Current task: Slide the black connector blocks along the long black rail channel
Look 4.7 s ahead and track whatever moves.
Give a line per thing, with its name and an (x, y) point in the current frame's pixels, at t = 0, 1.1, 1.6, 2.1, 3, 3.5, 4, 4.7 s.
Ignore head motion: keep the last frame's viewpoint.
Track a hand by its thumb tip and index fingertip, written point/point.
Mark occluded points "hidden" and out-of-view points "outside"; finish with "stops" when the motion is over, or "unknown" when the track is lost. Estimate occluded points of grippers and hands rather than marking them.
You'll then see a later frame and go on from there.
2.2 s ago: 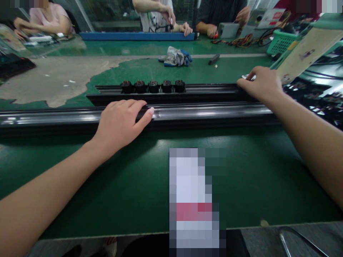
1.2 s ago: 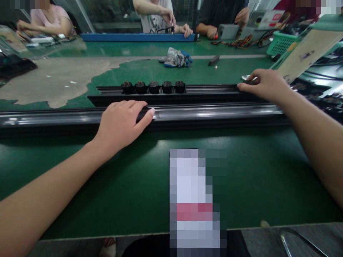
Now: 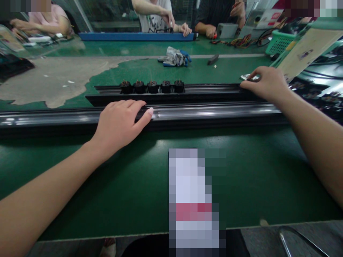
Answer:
black round connector block: (255, 81) hidden hidden (259, 81) (262, 81) (265, 81) (267, 81) (270, 81)

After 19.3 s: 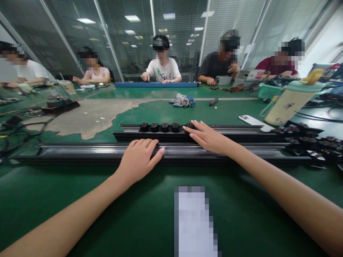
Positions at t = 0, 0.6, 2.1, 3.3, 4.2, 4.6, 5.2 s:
right hand: (191, 136)/(184, 128) (192, 135)/(185, 128) (195, 132)/(188, 127) (197, 131)/(190, 128) (196, 130)/(192, 129) (196, 129)/(195, 133) (196, 130)/(195, 133)

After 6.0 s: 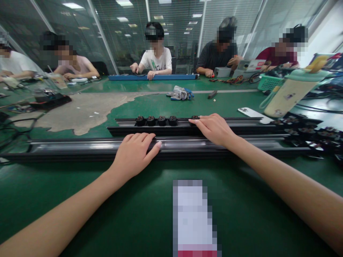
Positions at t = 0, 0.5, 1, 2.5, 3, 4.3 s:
right hand: (194, 121)/(194, 127) (195, 122)/(191, 124) (195, 123)/(188, 120) (196, 121)/(194, 124) (197, 121)/(193, 124) (200, 121)/(193, 118)

